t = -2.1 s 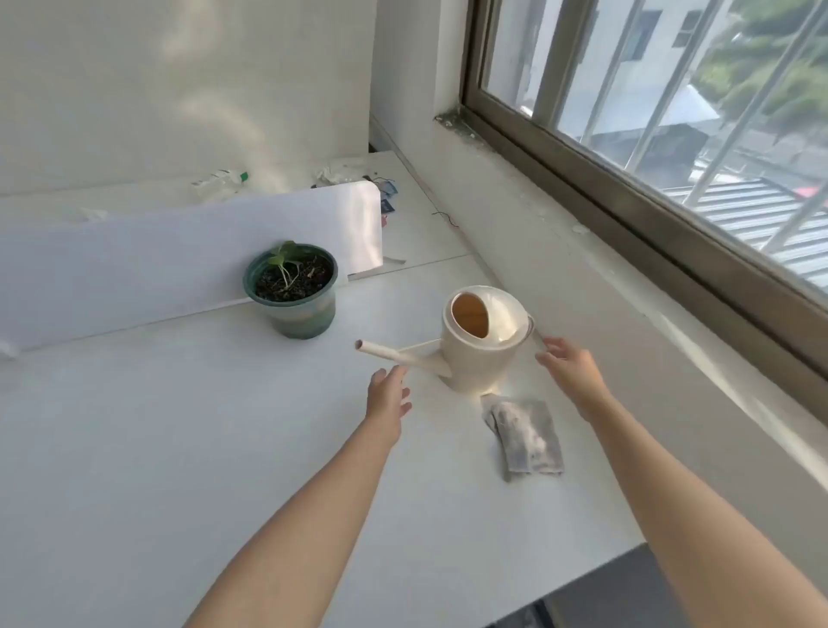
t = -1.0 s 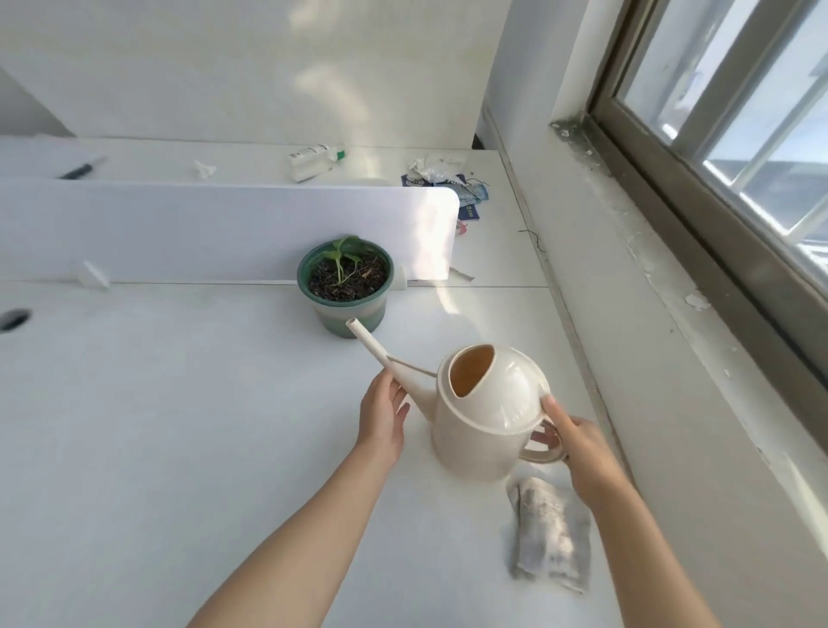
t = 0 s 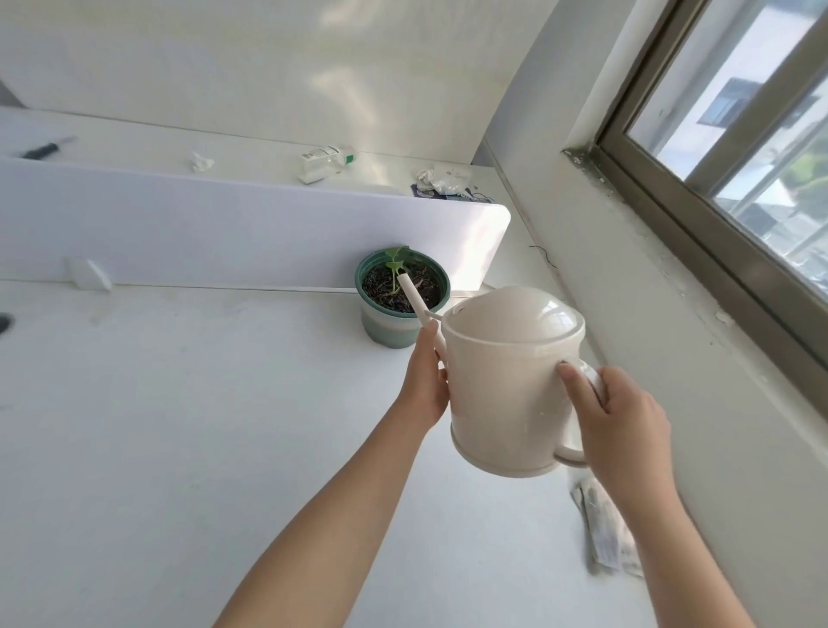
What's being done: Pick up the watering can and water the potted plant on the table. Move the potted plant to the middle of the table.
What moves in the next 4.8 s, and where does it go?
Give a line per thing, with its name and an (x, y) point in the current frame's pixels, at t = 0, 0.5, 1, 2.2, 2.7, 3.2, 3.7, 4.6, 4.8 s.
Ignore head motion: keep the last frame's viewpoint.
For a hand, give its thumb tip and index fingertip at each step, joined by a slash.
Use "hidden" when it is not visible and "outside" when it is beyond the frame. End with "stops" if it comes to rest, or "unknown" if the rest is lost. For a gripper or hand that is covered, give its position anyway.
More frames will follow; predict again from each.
cream watering can: (512, 382) (533, 381) (540, 404) (388, 497) (372, 491) stops
left hand: (441, 316)/(462, 318) (464, 315)/(485, 320) (465, 331)/(486, 346) (268, 456)/(287, 457) (235, 486)/(229, 467) (331, 302)/(328, 290) (368, 267)/(358, 276) (336, 279)/(337, 273) (278, 346)/(306, 340)
right hand: (568, 359)/(608, 412) (585, 361)/(628, 410) (587, 399)/(620, 437) (447, 520)/(436, 510) (443, 498)/(431, 489) (462, 322)/(456, 303) (444, 298)/(441, 278) (470, 315)/(471, 303) (473, 383)/(457, 378)

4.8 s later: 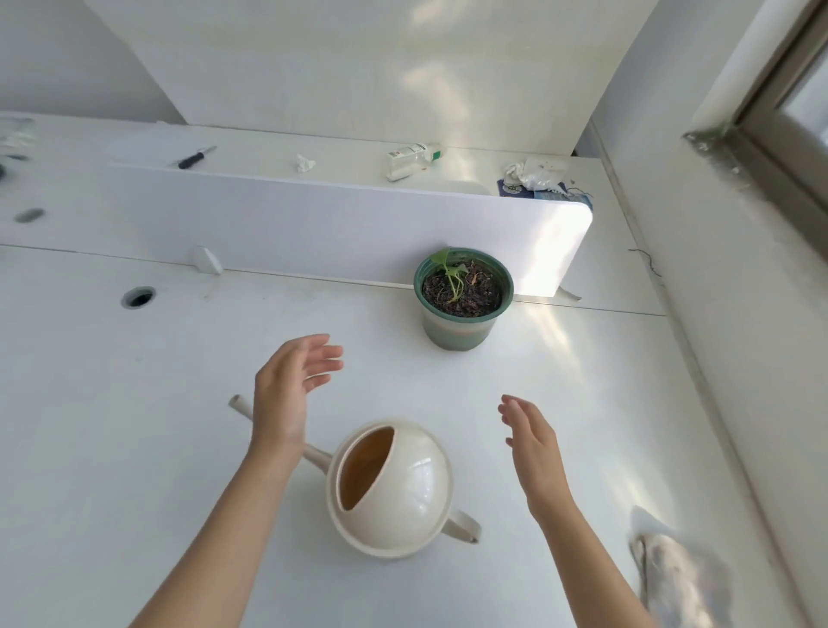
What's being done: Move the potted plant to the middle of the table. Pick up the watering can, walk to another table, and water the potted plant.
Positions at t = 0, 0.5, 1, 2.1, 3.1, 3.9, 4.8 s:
cream watering can: (389, 488) (389, 488) (386, 497) outside hidden outside outside
left hand: (305, 342)/(330, 339) (230, 484)/(241, 461) (263, 442)/(275, 418) unknown
right hand: (509, 403)/(495, 394) (453, 523)/(442, 521) (449, 529)/(447, 548) outside unknown

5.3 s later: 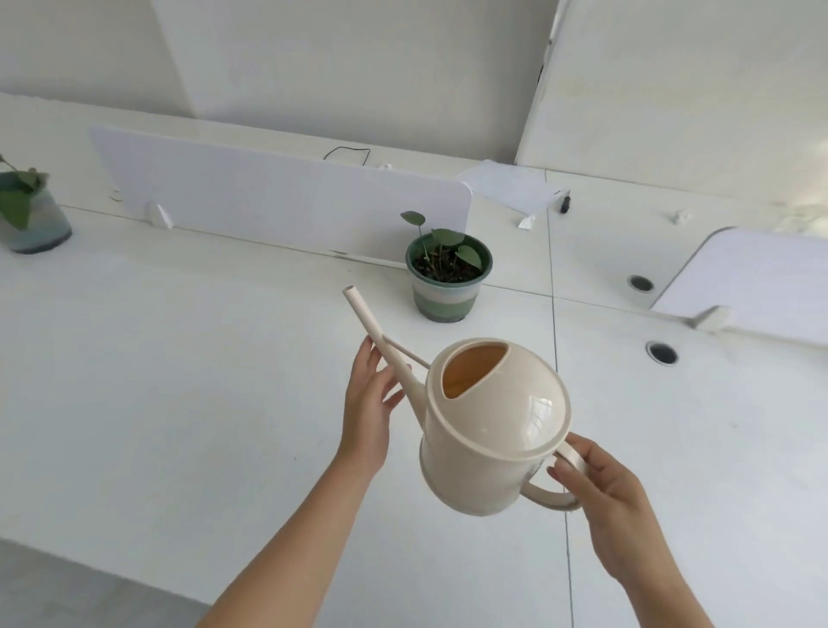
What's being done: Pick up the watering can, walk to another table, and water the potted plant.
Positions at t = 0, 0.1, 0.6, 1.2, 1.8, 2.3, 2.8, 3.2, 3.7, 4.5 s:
cream watering can: (490, 425) (507, 406) (508, 371) (513, 366) (551, 344) (544, 339) (499, 340) (516, 399) (495, 443) (414, 423)
left hand: (400, 362)/(390, 327) (427, 344)/(429, 310) (451, 298)/(465, 300) (456, 303)/(469, 304) (495, 287)/(502, 288) (491, 286)/(498, 288) (451, 281)/(459, 285) (455, 317)/(467, 322) (407, 356)/(419, 358) (310, 358)/(316, 375)
right hand: (547, 460)/(537, 438) (553, 435)/(550, 423) (552, 372)/(543, 376) (550, 353)/(543, 362) (588, 328)/(582, 341) (579, 321)/(576, 332) (527, 328)/(524, 334) (554, 410)/(551, 405) (538, 483)/(534, 479) (473, 417)/(469, 401)

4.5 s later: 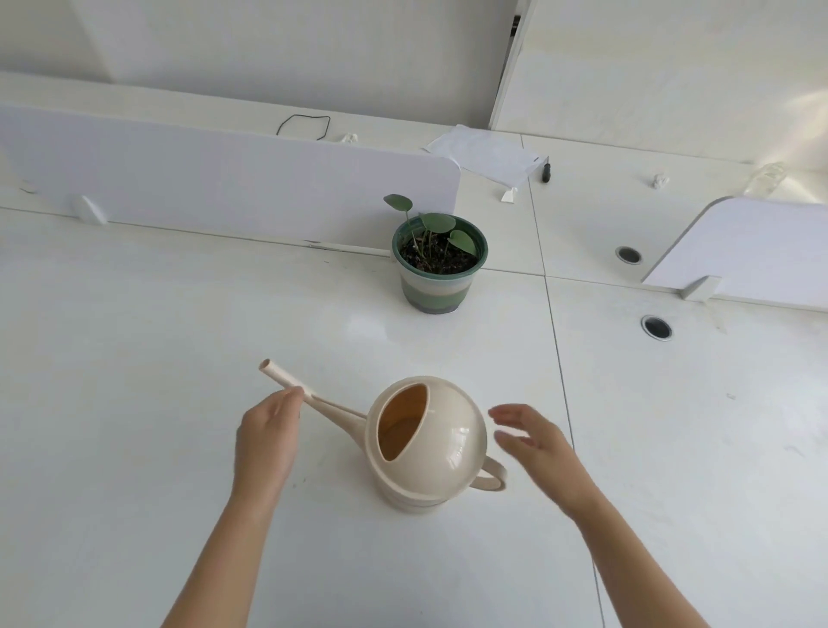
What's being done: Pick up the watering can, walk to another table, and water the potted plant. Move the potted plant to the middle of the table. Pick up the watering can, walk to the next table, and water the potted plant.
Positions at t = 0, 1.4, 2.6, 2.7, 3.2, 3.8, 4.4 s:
cream watering can: (424, 442) (424, 442) (424, 442) (424, 442) (414, 445) (260, 621) outside
left hand: (302, 389)/(310, 405) (395, 233)/(414, 239) (281, 403)/(277, 387) (298, 392)/(300, 377) (277, 395)/(294, 396) outside unknown
right hand: (492, 430)/(485, 413) (480, 249)/(498, 244) (490, 466)/(486, 450) (484, 469)/(480, 455) (475, 461)/(491, 484) (349, 586)/(330, 585) outside

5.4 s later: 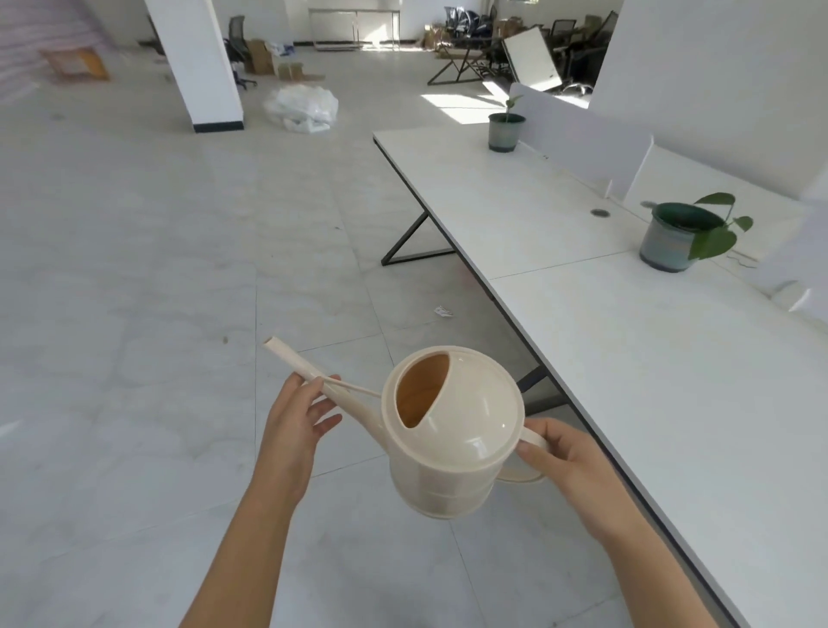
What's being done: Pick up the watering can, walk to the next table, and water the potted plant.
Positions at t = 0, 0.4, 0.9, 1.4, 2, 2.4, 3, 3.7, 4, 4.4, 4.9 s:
cream watering can: (450, 427) (435, 332) (454, 282) (537, 250) (616, 249) (636, 262) (646, 256) (666, 262) (661, 273) (656, 260) (657, 273)
left hand: (319, 374)/(335, 370) (340, 284)/(351, 279) (394, 225)/(405, 225) (496, 189)/(502, 184) (610, 194)/(624, 191) (645, 202)/(652, 219) (656, 206)/(662, 215) (678, 211)/(678, 223) (674, 217)/(683, 237) (666, 202)/(675, 226) (669, 211)/(674, 240)
right hand: (510, 445)/(505, 440) (465, 332)/(464, 326) (465, 272)/(467, 274) (550, 250)/(546, 240) (611, 187)/(613, 227) (633, 213)/(623, 215) (646, 194)/(635, 205) (660, 192)/(647, 201) (655, 198)/(644, 207) (650, 187)/(639, 195) (652, 196)/(643, 204)

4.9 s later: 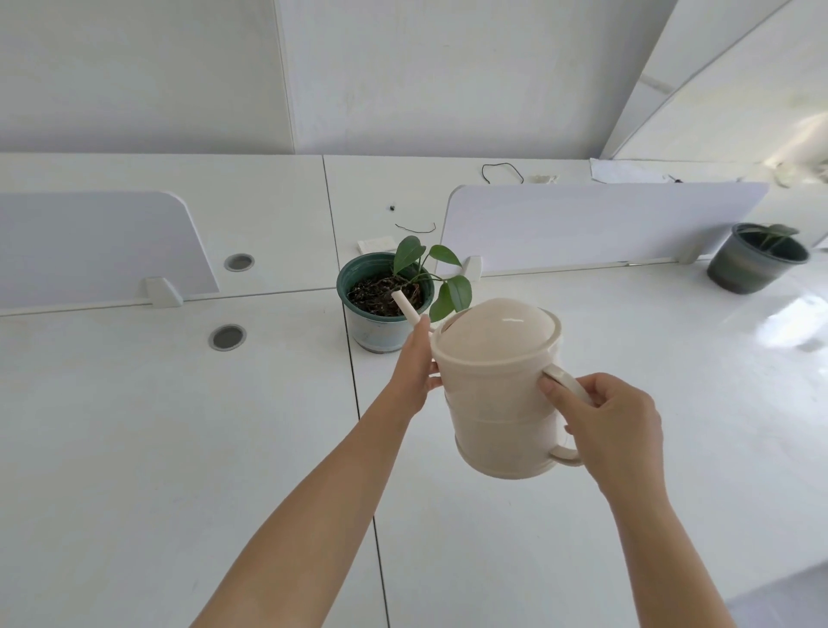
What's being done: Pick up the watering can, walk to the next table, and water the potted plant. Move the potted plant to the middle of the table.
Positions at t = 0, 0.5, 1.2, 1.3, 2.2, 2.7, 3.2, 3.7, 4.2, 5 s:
cream watering can: (499, 386) (524, 382) (476, 451) (469, 459) (381, 491) (370, 503) stops
left hand: (428, 312)/(448, 328) (453, 308)/(474, 323) (378, 391)/(391, 396) (365, 409)/(375, 414) (250, 502)/(254, 490) (280, 449)/(305, 449) (344, 277)/(331, 289) (346, 281)/(337, 276) (341, 264)/(333, 278) (221, 420)/(257, 404)
right hand: (543, 374)/(555, 398) (570, 370)/(581, 400) (532, 468)/(535, 473) (528, 483)/(525, 479) (447, 506)/(443, 501) (462, 397)/(450, 390) (428, 311)/(432, 289) (414, 286)/(417, 262) (404, 298)/(415, 278) (463, 388)/(449, 394)

